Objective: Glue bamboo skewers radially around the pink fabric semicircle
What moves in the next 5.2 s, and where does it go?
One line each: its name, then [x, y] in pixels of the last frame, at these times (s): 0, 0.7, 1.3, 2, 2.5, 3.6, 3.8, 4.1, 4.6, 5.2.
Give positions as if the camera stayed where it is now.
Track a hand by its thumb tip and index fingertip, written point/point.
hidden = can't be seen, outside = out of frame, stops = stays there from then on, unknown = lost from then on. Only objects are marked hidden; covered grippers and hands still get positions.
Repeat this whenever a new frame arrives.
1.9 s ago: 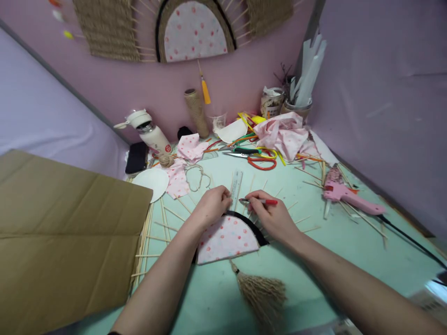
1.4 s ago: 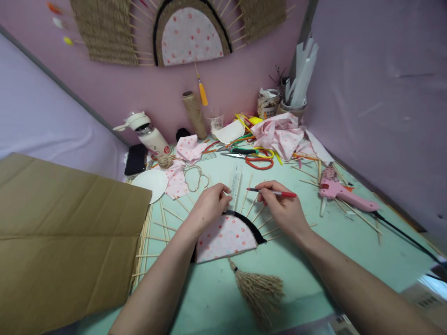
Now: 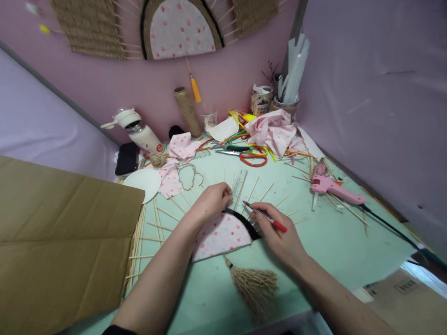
clear plastic ruler: [238, 189] [238, 189] [239, 189] [238, 189] [238, 189] [247, 192] stops
red marker pen: [265, 217] [261, 208] [259, 207] [259, 208] [263, 207] [276, 225] [276, 225] [274, 225] [273, 215] [270, 216]
right hand: [257, 212]/[250, 209] [254, 203]/[247, 203] [253, 203]/[246, 202] [252, 204]/[245, 203] [255, 203]/[249, 201] [268, 219]/[260, 216] [268, 218]/[260, 215] [267, 219]/[259, 215] [266, 209]/[259, 208] [263, 210]/[255, 208]

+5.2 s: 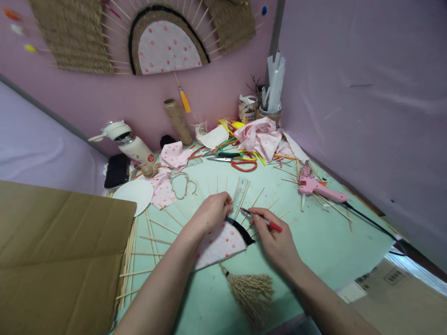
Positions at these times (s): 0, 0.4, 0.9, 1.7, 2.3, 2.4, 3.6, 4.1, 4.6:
clear plastic ruler: [239, 197] [239, 198] [238, 197] [237, 197] [250, 202] stops
red marker pen: [262, 220] [262, 220] [262, 220] [274, 220] [276, 238] [276, 237] [275, 236] [273, 234] [271, 232]
left hand: [229, 207]/[232, 205] [229, 206]/[232, 206] [229, 207]/[232, 206] [229, 200]/[231, 199] [237, 210]/[242, 207] stops
right hand: [255, 215]/[248, 213] [254, 215]/[248, 214] [255, 216]/[249, 213] [267, 214]/[259, 210] [269, 231]/[260, 228] [268, 231]/[260, 228] [268, 230]/[260, 225] [266, 229]/[259, 222] [265, 228]/[258, 220]

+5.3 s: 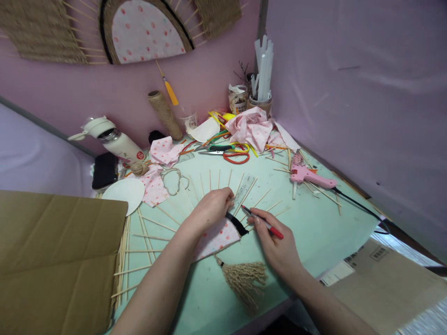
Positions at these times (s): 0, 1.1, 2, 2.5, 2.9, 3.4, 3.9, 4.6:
red marker pen: [263, 221] [262, 222] [265, 222] [262, 212] [261, 202] [267, 210] [268, 211] [271, 207]
left hand: [230, 202]/[233, 201] [230, 202]/[233, 202] [230, 203]/[234, 202] [226, 193]/[228, 190] [226, 194]/[229, 191] [229, 197]/[232, 195] stops
right hand: [256, 219]/[250, 211] [256, 218]/[250, 212] [259, 218]/[253, 212] [255, 208]/[249, 204] [256, 199]/[249, 196] [259, 206]/[252, 205] [259, 206]/[252, 206] [263, 202]/[256, 201]

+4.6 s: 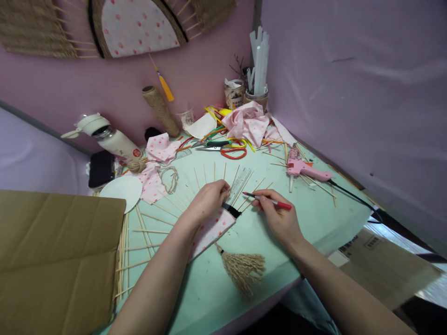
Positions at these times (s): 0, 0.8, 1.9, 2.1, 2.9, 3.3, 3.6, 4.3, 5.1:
red marker pen: [267, 200] [262, 201] [261, 202] [261, 202] [263, 202] [263, 202] [264, 203] [256, 216] [260, 208]
right hand: [259, 195]/[254, 195] [255, 196]/[249, 198] [254, 198]/[248, 199] [255, 198]/[248, 199] [256, 198]/[249, 199] [256, 198]/[249, 199] [257, 198]/[250, 200] [248, 223]/[239, 213] [250, 214]/[243, 207]

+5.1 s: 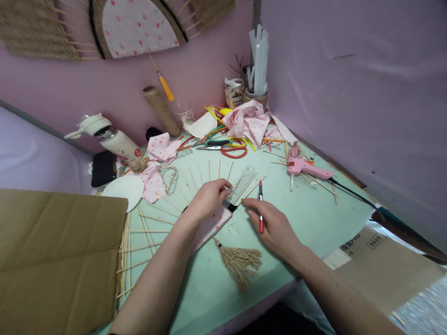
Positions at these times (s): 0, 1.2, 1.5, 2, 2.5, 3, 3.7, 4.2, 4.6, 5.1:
right hand: [250, 213]/[243, 205] [250, 211]/[243, 205] [250, 211]/[243, 205] [258, 207]/[249, 196] [256, 207]/[246, 204] [255, 207]/[246, 204] [256, 207]/[247, 205] [256, 206]/[247, 205] [257, 205]/[248, 205] [260, 205]/[252, 204]

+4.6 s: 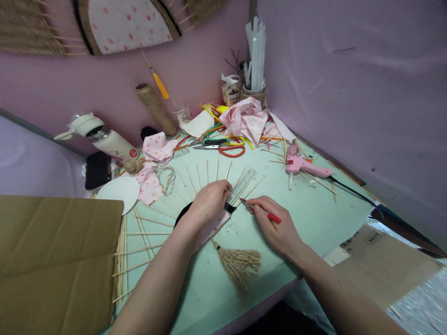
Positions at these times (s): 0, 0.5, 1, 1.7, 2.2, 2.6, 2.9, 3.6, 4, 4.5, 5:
clear plastic ruler: [241, 185] [240, 183] [244, 188] [246, 189] [246, 189] [246, 189] [246, 189] [246, 189] [246, 189] [241, 184] [81, 188]
red marker pen: [261, 210] [264, 210] [273, 220] [272, 220] [268, 218] [267, 216] [266, 216] [265, 216] [266, 216] [268, 218] [268, 213]
left hand: [228, 192]/[231, 192] [227, 190]/[231, 186] [231, 194]/[235, 192] [231, 195]/[235, 194] [232, 195]/[236, 195] [232, 196]/[236, 195] [231, 196]/[236, 195] [231, 196]/[236, 195] [231, 196]/[236, 195] [229, 189]/[234, 187] [115, 218]/[105, 211]
right hand: [255, 206]/[246, 206] [259, 206]/[250, 205] [262, 216]/[258, 215] [261, 216]/[256, 215] [261, 215]/[254, 210] [259, 213]/[252, 209] [259, 214]/[251, 209] [258, 214]/[251, 209] [259, 214]/[251, 209] [261, 213]/[254, 210] [251, 225]/[247, 219]

